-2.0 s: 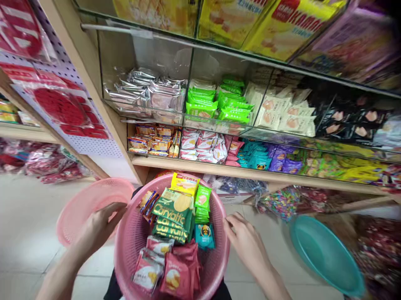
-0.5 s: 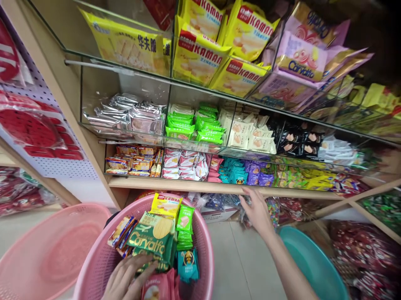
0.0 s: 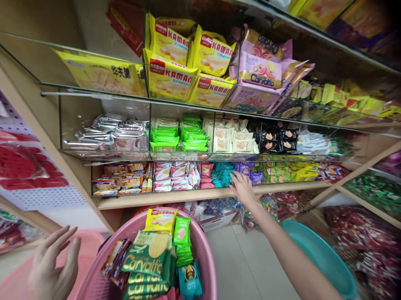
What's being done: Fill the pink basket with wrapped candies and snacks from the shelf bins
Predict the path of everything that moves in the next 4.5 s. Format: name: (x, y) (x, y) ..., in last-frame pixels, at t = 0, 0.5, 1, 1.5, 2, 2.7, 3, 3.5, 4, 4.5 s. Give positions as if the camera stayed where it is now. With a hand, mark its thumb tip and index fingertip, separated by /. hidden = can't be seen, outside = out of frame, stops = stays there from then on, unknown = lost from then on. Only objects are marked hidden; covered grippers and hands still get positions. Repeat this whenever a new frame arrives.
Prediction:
teal snack packet: hidden hidden hidden (227, 193) (189, 280) (187, 283) (187, 283) (185, 283) (185, 277) (188, 274)
left hand: (82, 239)/(78, 226) (93, 240)/(94, 229) (68, 268)/(65, 253) (74, 266)/(72, 251) (62, 277)/(59, 261) (64, 275)/(65, 260) (65, 275)/(66, 260) (63, 276)/(64, 261) (71, 273)/(73, 258) (92, 269)/(93, 254)
right hand: (232, 184)/(229, 174) (235, 183)/(232, 177) (236, 185)/(235, 183) (230, 196)/(230, 190) (194, 284)/(200, 274) (190, 288)/(196, 278) (191, 284)/(193, 275) (191, 281)/(192, 271) (193, 271)/(191, 263) (223, 185)/(223, 185)

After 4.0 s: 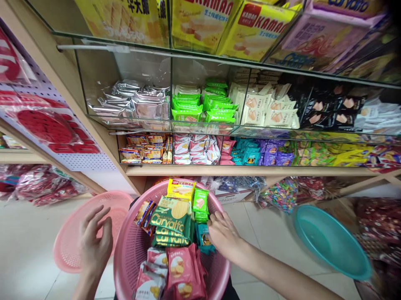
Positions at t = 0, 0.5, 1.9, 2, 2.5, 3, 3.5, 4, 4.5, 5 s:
teal snack packet: hidden hidden (255, 161) (252, 164) (215, 236) (208, 235) (208, 232) stops
left hand: (112, 219)/(111, 209) (127, 218)/(126, 208) (127, 220)/(127, 210) stops
right hand: (210, 232)/(207, 226) (246, 161)/(245, 161) (258, 162)/(258, 158) (253, 168)/(254, 165) (215, 237)/(219, 228) (209, 232)/(211, 224) (247, 163)/(245, 159) (253, 157)/(252, 145) (255, 156)/(253, 150) (256, 159)/(254, 155)

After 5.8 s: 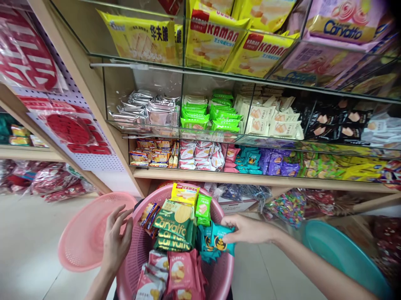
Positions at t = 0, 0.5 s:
teal snack packet: (222, 239) (212, 241)
right hand: (225, 243)/(226, 237) (212, 243)/(216, 236)

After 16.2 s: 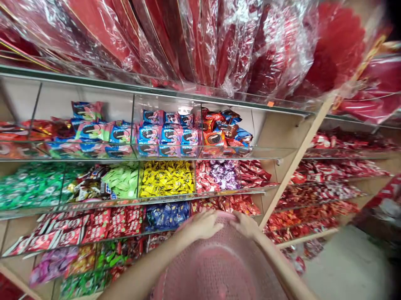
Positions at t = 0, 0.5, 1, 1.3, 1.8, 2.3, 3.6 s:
empty pink plastic basket: (216, 265) (204, 262) (198, 261) (204, 258) (216, 256) (221, 259) (229, 269)
left hand: (225, 225)/(224, 215) (204, 212)/(198, 208) (196, 211)/(191, 209) (206, 210)/(200, 206) (216, 211)/(210, 207) stops
right hand: (231, 221)/(233, 218) (205, 213)/(205, 210) (199, 216)/(198, 206) (217, 205)/(214, 201) (244, 197)/(243, 193) (235, 181)/(235, 174) (239, 191)/(236, 184)

